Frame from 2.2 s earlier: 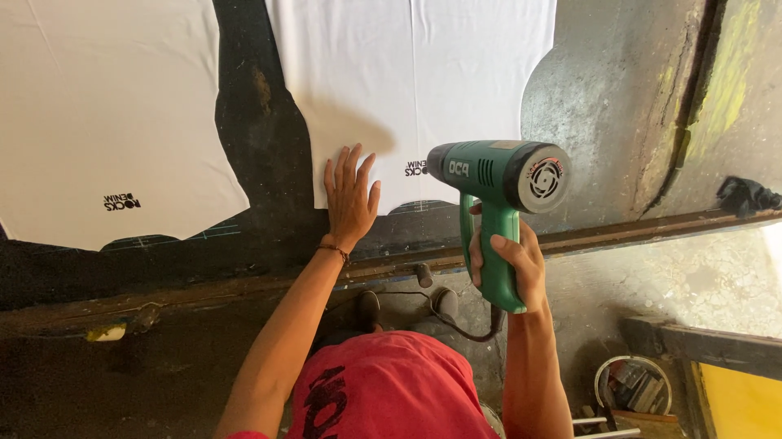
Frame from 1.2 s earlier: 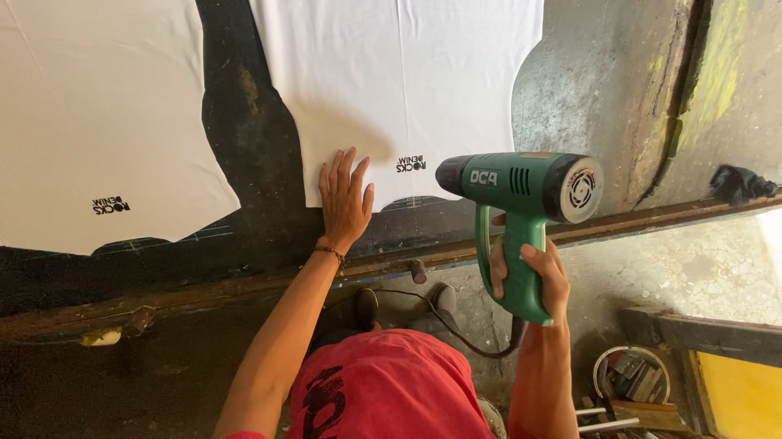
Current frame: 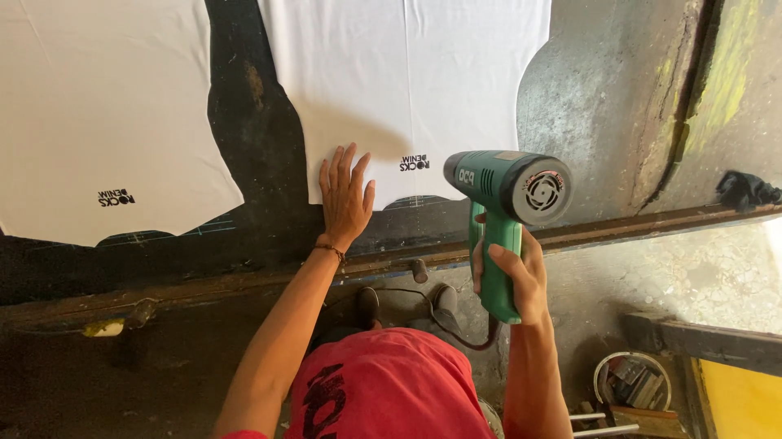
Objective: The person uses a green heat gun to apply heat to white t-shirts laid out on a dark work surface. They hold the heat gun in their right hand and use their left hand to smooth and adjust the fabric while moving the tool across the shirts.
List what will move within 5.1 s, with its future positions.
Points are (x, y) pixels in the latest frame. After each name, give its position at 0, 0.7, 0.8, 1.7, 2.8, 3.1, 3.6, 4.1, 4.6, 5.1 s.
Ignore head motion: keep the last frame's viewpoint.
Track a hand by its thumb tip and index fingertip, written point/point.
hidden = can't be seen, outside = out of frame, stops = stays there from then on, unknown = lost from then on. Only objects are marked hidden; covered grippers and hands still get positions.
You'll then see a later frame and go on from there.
white t-shirt with logo: (408, 94) (408, 94) (408, 94) (408, 94) (387, 108) (380, 108) (386, 101) (388, 107) (384, 119) (394, 115)
left hand: (373, 179)/(369, 154) (371, 179)/(366, 155) (370, 178)/(367, 153) (342, 190)/(331, 170) (305, 192)/(300, 197) (299, 183)/(292, 185) (286, 103)/(277, 102) (302, 187)/(290, 178) (304, 212)/(310, 216) (302, 215)/(298, 213)
right hand: (496, 249)/(478, 219) (495, 249)/(464, 220) (483, 244)/(460, 216) (520, 263)/(479, 229) (537, 261)/(492, 220) (541, 260)/(495, 218) (541, 256)/(497, 213) (515, 258)/(473, 227) (540, 281)/(492, 235) (539, 280)/(488, 239)

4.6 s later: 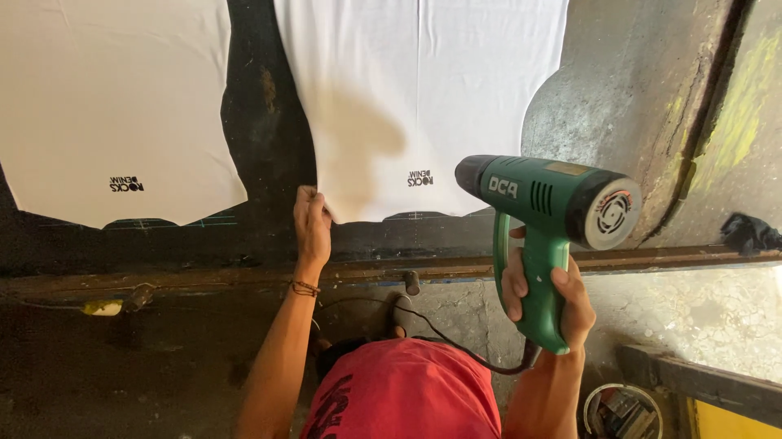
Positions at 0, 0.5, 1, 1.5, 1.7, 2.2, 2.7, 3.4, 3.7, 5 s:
left hand: (320, 195)/(325, 199) (316, 197)/(312, 196) (381, 197)/(380, 171) (381, 196)/(380, 169) (382, 197)/(381, 170) (381, 194)/(378, 167) (385, 192)/(380, 163) stops
right hand: (561, 273)/(514, 227) (558, 272)/(509, 231) (544, 259)/(498, 228) (542, 260)/(498, 227) (534, 261)/(493, 228) (534, 264)/(490, 230) (521, 261)/(476, 229) (525, 261)/(489, 229) (535, 267)/(496, 229) (519, 266)/(485, 230)

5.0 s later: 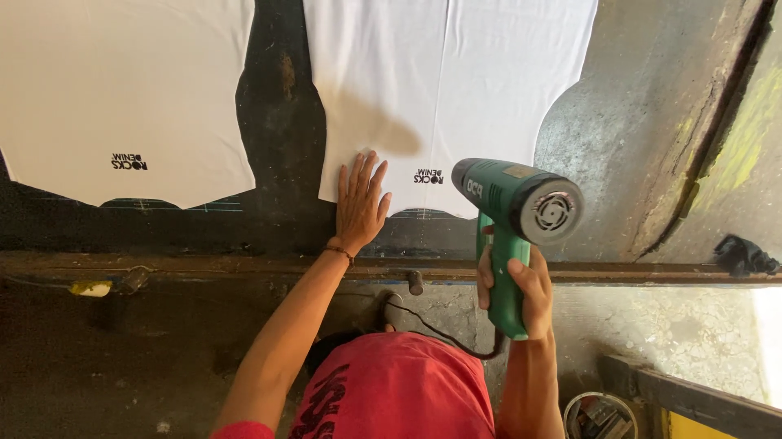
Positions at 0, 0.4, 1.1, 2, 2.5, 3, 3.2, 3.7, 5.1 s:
white t-shirt with logo: (125, 95) (125, 95) (125, 95) (125, 95) (294, 79) (310, 83) (301, 77) (326, 76) (357, 93)
left hand: (390, 191)/(386, 161) (388, 192)/(385, 163) (340, 192)/(326, 165) (197, 146)/(185, 135) (180, 141)/(176, 141) (215, 145)/(213, 149) (231, 141)/(243, 150) (249, 128)/(259, 136) (314, 180)/(315, 152)
right hand: (517, 262)/(484, 226) (524, 278)/(492, 245) (488, 274)/(453, 224) (396, 239)/(364, 210) (389, 231)/(357, 204) (404, 237)/(371, 205) (414, 240)/(380, 207) (469, 255)/(432, 213) (451, 244)/(412, 218)

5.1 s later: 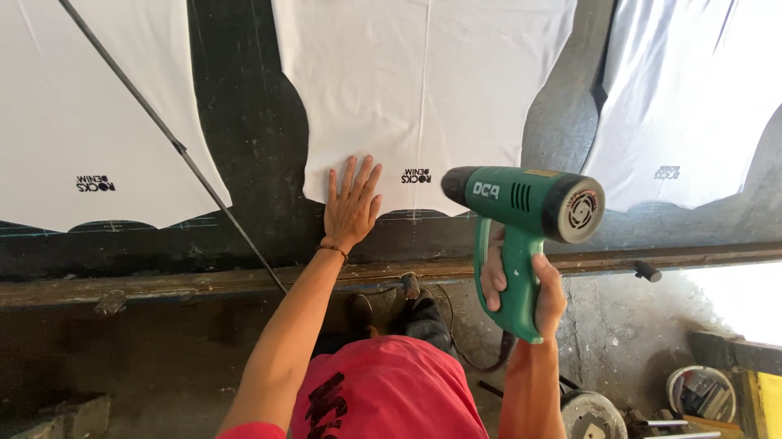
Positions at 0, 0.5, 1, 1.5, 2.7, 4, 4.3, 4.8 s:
right hand: (544, 258)/(497, 231) (546, 257)/(496, 232) (533, 259)/(486, 234) (525, 253)/(480, 228) (534, 253)/(492, 229) (538, 254)/(495, 233) (535, 254)/(491, 231) (549, 255)/(499, 226)

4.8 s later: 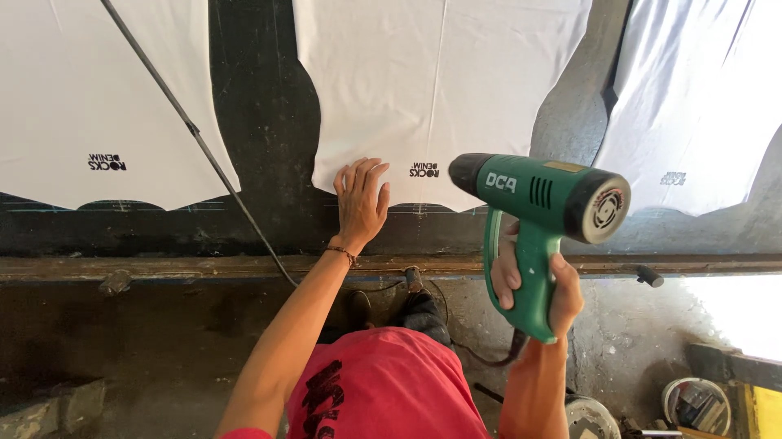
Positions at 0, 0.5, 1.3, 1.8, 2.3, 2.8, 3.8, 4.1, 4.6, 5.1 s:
left hand: (387, 181)/(389, 165) (388, 181)/(389, 165) (388, 181)/(390, 166) (388, 183)/(391, 167) (390, 181)/(393, 166) (388, 178)/(393, 164) (364, 182)/(383, 164) (370, 179)/(389, 162) (383, 173)/(395, 157) (385, 175)/(394, 161)
right hand: (562, 255)/(512, 224) (542, 251)/(498, 220) (526, 257)/(479, 233) (551, 252)/(515, 223) (556, 252)/(510, 227) (547, 255)/(505, 227) (539, 263)/(492, 236) (524, 258)/(482, 229) (521, 252)/(481, 224) (545, 253)/(502, 225)

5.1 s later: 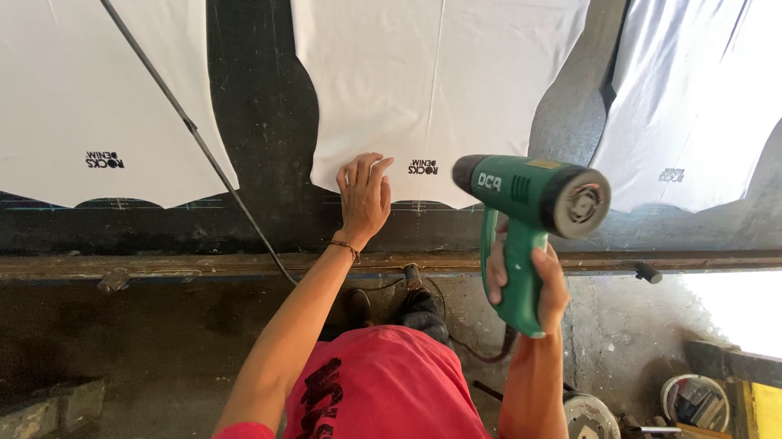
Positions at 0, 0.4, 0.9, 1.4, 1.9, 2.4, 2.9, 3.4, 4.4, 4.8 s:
right hand: (541, 250)/(499, 223) (530, 250)/(487, 221) (521, 254)/(485, 226) (542, 264)/(501, 241) (539, 268)/(494, 241) (511, 262)/(467, 234) (523, 258)/(482, 228) (511, 264)/(470, 238) (520, 245)/(482, 221) (542, 237)/(498, 218)

